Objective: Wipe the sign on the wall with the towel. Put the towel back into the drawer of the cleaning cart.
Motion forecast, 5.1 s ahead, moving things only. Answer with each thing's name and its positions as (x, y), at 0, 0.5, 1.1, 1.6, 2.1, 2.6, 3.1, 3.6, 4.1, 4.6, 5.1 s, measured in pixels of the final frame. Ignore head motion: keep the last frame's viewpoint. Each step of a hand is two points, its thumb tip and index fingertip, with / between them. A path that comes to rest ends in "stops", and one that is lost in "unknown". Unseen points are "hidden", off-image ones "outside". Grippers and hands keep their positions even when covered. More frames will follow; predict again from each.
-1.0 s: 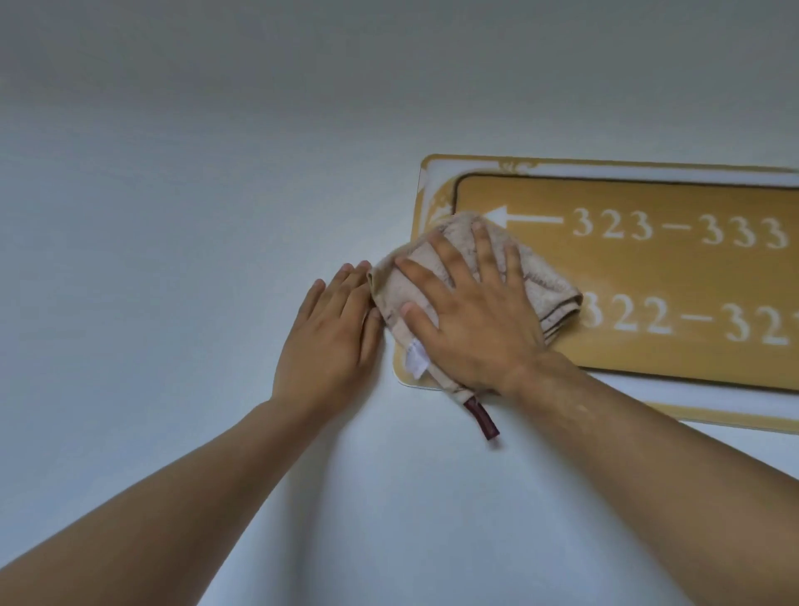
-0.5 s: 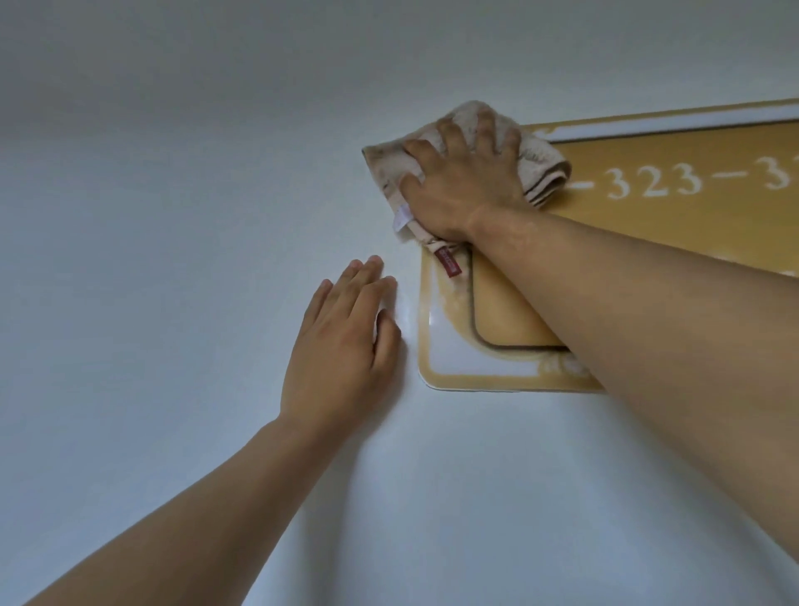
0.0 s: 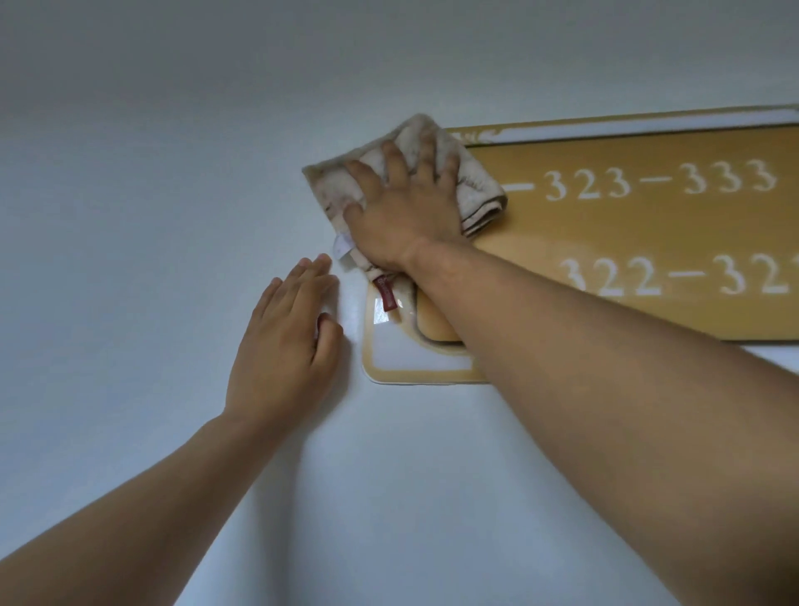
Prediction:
folded beige towel: (402, 194) (427, 288) (456, 350) (446, 369) (501, 374) outside hidden hidden hidden hidden hidden
left hand: (323, 316)/(334, 277) (336, 299)/(335, 290) (398, 355)/(374, 344) (371, 344)/(368, 323) (429, 294)/(475, 273) (785, 340)/(740, 342) unknown
right hand: (349, 196)/(356, 155) (367, 296)/(362, 240) (449, 315)/(430, 242) (458, 292)/(486, 263) (509, 292)/(541, 282) outside unknown

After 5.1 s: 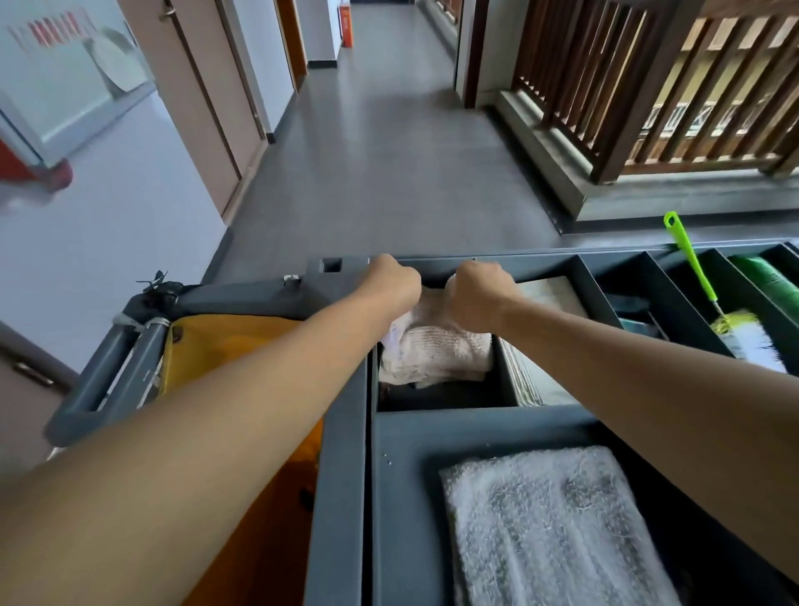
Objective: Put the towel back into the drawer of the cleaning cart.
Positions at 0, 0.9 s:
left hand: (398, 278)/(404, 279) (431, 355)/(414, 309)
right hand: (463, 298)/(464, 303) (452, 353)/(448, 335)

